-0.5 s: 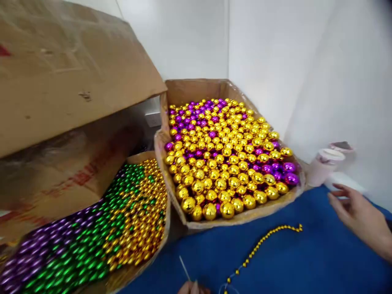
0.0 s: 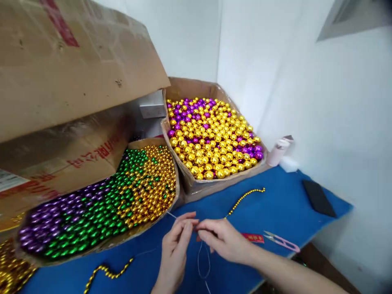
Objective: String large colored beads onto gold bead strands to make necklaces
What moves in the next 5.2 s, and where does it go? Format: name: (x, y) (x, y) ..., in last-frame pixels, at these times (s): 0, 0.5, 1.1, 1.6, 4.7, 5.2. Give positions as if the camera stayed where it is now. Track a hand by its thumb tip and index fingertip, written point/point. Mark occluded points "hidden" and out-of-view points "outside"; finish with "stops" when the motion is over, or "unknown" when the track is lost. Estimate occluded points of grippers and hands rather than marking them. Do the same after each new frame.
long threading needle: (173, 216) (172, 210) (170, 201) (167, 214) hidden hidden
large gold bead: hidden hidden hidden hidden (132, 215) (139, 226)
left hand: (192, 225)/(199, 225) (160, 280)/(169, 275) (109, 230)/(119, 227) (130, 203)/(136, 198) (122, 215)/(130, 205) (133, 227)/(139, 215)
right hand: (201, 234)/(195, 240) (226, 131)/(223, 138) (181, 217)/(180, 221) (176, 227)/(174, 231) unknown

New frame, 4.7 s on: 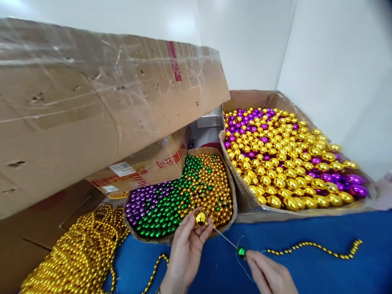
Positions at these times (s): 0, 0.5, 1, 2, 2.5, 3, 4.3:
long threading needle: hidden hidden (219, 249) hidden hidden (195, 240) hidden
small green bead: hidden hidden (229, 259) hidden hidden (217, 261) (230, 286)
large gold bead: (201, 219) (209, 233) (204, 236) (211, 250) (208, 251) (205, 251) (219, 284)
small purple bead: hidden hidden hidden hidden hidden (161, 207) (205, 288)
left hand: (194, 216)/(198, 208) (205, 233)/(207, 221) (199, 236)/(203, 225) (210, 255)/(208, 236) (157, 205)/(158, 201) (160, 208)/(164, 202) (201, 277)/(206, 281)

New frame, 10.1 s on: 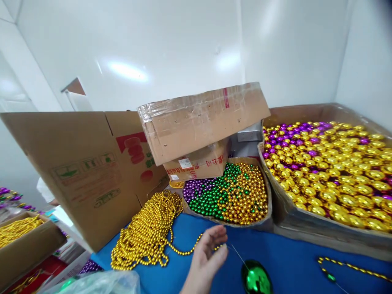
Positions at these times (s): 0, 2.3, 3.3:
left hand: (225, 248)/(224, 230) (248, 250)/(251, 256) (276, 280)/(277, 260)

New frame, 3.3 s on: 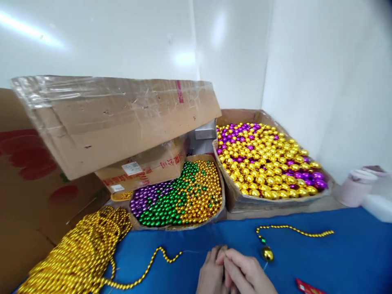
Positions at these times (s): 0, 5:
left hand: (232, 271)/(232, 250) (208, 202)/(214, 201)
right hand: (228, 258)/(220, 268) (239, 238)/(235, 239)

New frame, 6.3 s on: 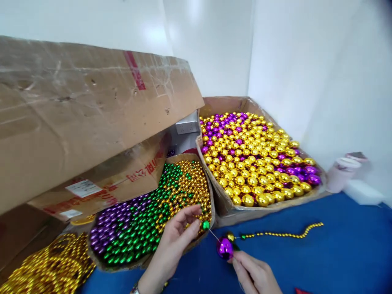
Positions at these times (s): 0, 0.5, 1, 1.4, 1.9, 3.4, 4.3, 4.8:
long threading needle: (214, 235) (217, 229) (220, 222) (206, 234) (202, 243) hidden hidden hidden
large purple bead: (225, 248) (230, 245) (236, 242) (224, 253) (219, 255) hidden hidden hidden
small green bead: (206, 225) (218, 229) (228, 232) (214, 242) (209, 247) hidden hidden hidden
large gold bead: hidden hidden (205, 201) (188, 227) (191, 237) (186, 248) (191, 255) (188, 257)
left hand: (199, 218)/(200, 207) (238, 179)/(234, 175) (201, 200)/(200, 196) (186, 227)/(187, 214) (197, 247)/(194, 225) (185, 251)/(185, 236) (195, 260)/(191, 243) (137, 222)/(137, 221)

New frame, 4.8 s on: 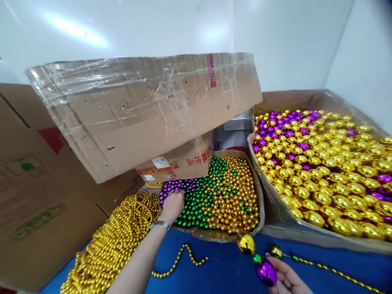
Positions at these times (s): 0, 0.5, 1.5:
large purple bead: hidden (255, 267) (249, 292)
large gold bead: (236, 240) (231, 241) (250, 285)
small purple bead: hidden (207, 213) (249, 275)
left hand: (190, 195)/(189, 195) (204, 210)/(208, 208) (232, 245)/(233, 248)

